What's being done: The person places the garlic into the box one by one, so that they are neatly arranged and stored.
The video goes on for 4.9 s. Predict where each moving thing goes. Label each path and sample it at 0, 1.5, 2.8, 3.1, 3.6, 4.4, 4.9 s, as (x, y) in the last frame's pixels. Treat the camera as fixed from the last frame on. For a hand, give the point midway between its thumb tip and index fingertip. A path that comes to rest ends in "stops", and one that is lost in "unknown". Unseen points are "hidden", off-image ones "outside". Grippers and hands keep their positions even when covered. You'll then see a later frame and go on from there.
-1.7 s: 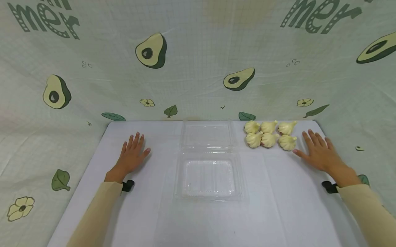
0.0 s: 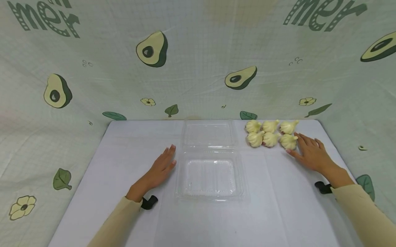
white garlic bulb: (288, 142) (286, 142) (283, 140) (269, 143) (240, 151) (211, 160) (199, 165)
left hand: (174, 155) (179, 160) stops
right hand: (295, 143) (293, 143) (288, 143) (273, 145) (244, 154) (212, 163) (201, 168)

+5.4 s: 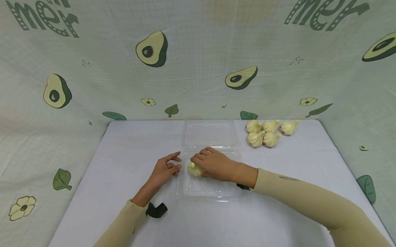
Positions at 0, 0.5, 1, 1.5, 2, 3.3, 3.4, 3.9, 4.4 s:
right hand: (197, 171) (195, 171) (195, 168) (199, 165) (226, 152) (283, 141) (283, 141) (281, 141) (278, 143)

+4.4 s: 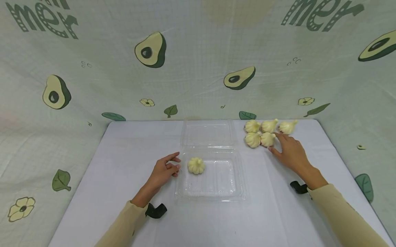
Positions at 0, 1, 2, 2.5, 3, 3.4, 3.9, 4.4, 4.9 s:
white garlic bulb: (267, 139) (267, 142) (266, 144) (245, 150) (223, 160) (215, 165) (212, 167) stops
right hand: (276, 142) (273, 144) (272, 147) (249, 153) (227, 164) (218, 168) (215, 170) stops

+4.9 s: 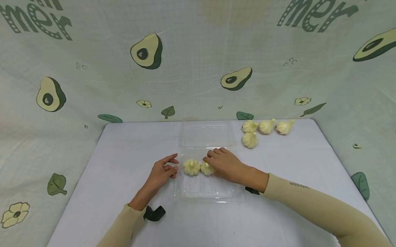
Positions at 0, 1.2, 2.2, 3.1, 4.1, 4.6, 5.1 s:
right hand: (211, 169) (220, 161) (260, 141) (255, 141) (252, 141) (256, 142) (252, 145)

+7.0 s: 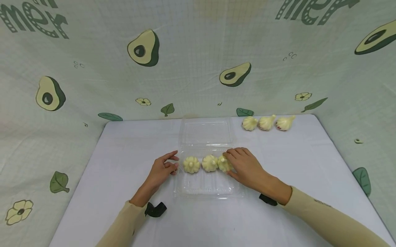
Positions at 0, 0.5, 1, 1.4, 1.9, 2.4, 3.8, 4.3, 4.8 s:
right hand: (227, 166) (227, 166) (227, 166) (227, 165) (229, 166) (224, 166) (224, 164) (224, 163) (227, 158)

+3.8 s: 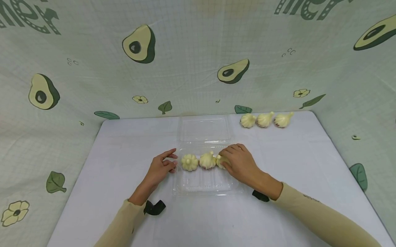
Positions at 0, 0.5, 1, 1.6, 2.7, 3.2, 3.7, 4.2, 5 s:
right hand: (222, 162) (223, 161) (226, 156) (263, 131) (294, 118) (292, 119) (290, 121) (287, 120) (291, 121)

